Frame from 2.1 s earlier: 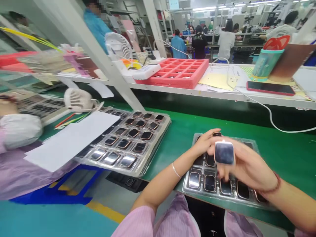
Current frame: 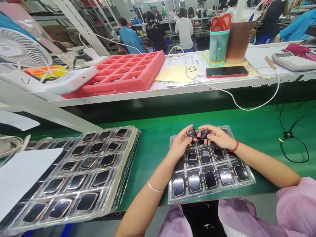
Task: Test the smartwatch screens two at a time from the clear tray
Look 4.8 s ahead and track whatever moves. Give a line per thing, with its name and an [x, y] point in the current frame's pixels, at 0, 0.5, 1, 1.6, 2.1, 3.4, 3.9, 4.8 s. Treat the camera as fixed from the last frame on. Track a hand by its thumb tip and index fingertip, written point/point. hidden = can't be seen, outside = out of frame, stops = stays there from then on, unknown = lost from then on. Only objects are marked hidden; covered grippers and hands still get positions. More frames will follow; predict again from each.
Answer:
rose-gold square smartwatch: [192, 133] [193, 133] [194, 134] [195, 135] [193, 134] [189, 141] hidden hidden
rose-gold square smartwatch: [204, 134] [205, 131] [204, 133] [203, 135] [203, 132] [199, 142] stops
rose-gold square smartwatch: [192, 159] [192, 159] [192, 159] [192, 159] [192, 159] [192, 159] [194, 137] [194, 138]
rose-gold square smartwatch: [205, 157] [205, 157] [205, 157] [205, 157] [205, 157] [205, 157] [206, 132] [206, 136]
left hand: [193, 137]/[193, 126] [195, 135]/[193, 125] [196, 137]/[194, 128] [197, 138]/[194, 129] [195, 134]/[194, 128] [195, 160]/[193, 156] [196, 134]/[198, 129] [195, 142]/[196, 132]
right hand: [205, 138]/[198, 129] [205, 135]/[199, 124] [204, 136]/[199, 128] [204, 137]/[198, 129] [204, 135]/[199, 127] [206, 158]/[206, 155] [206, 132]/[202, 126] [207, 137]/[200, 130]

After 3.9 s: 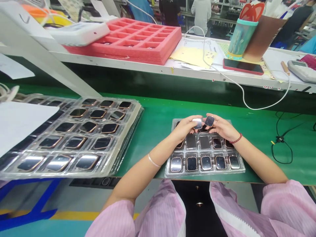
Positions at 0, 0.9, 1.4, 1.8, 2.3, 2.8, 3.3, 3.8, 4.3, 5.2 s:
left hand: [200, 121]/[202, 117] [197, 129]/[200, 120] [199, 126]/[200, 122] [200, 126]/[201, 123] [200, 125]/[200, 123] [200, 126]/[200, 123] [200, 128]/[200, 124] [200, 127]/[200, 124] [198, 128]/[200, 123] [200, 127]/[199, 118]
right hand: [210, 121]/[206, 115] [210, 126]/[204, 119] [210, 125]/[205, 119] [211, 122]/[207, 119] [214, 119]/[208, 119] [208, 127]/[205, 123] [207, 129]/[204, 126] [208, 127]/[205, 125] stops

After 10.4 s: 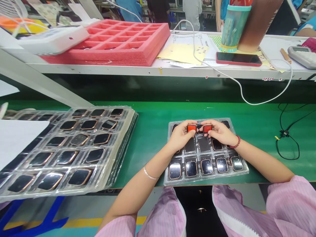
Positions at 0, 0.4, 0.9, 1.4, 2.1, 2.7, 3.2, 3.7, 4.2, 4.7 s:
rose-gold square smartwatch: [207, 128] [208, 130] [208, 131] [207, 129] [209, 129] [210, 129] [208, 128] [208, 129] [208, 128] [211, 121]
left hand: [198, 132]/[197, 124] [199, 129]/[198, 129] [196, 125]/[197, 124] [197, 128]/[197, 121] [198, 134]/[199, 123] [196, 133]/[198, 121] [194, 133]/[197, 118] [197, 132]/[197, 122] [196, 134]/[197, 120] [196, 131]/[195, 116]
right hand: [207, 134]/[201, 126] [205, 130]/[201, 128] [203, 131]/[201, 130] [203, 134]/[201, 128] [207, 136]/[202, 128] [206, 135]/[204, 130] [208, 133]/[202, 124] [208, 136]/[201, 126] [205, 135]/[201, 124] [208, 130]/[205, 114]

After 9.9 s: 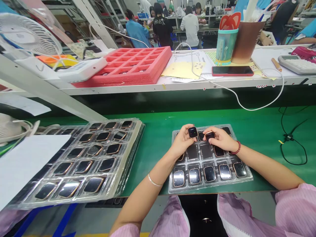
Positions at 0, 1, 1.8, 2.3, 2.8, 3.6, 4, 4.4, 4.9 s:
rose-gold square smartwatch: [193, 132] [195, 133] [194, 135] [185, 153] [178, 147] [194, 135] [195, 130] [198, 134] [198, 135]
rose-gold square smartwatch: [210, 136] [220, 223] [212, 135] [228, 145] [239, 145] [207, 132] [206, 129] [205, 132] [204, 133]
left hand: [197, 142]/[195, 127] [198, 139]/[198, 126] [198, 141]/[198, 131] [185, 171]/[193, 143] [181, 156]/[187, 129] [198, 139]/[198, 132] [195, 133]/[196, 123] [199, 137]/[199, 125] [200, 138]/[200, 128]

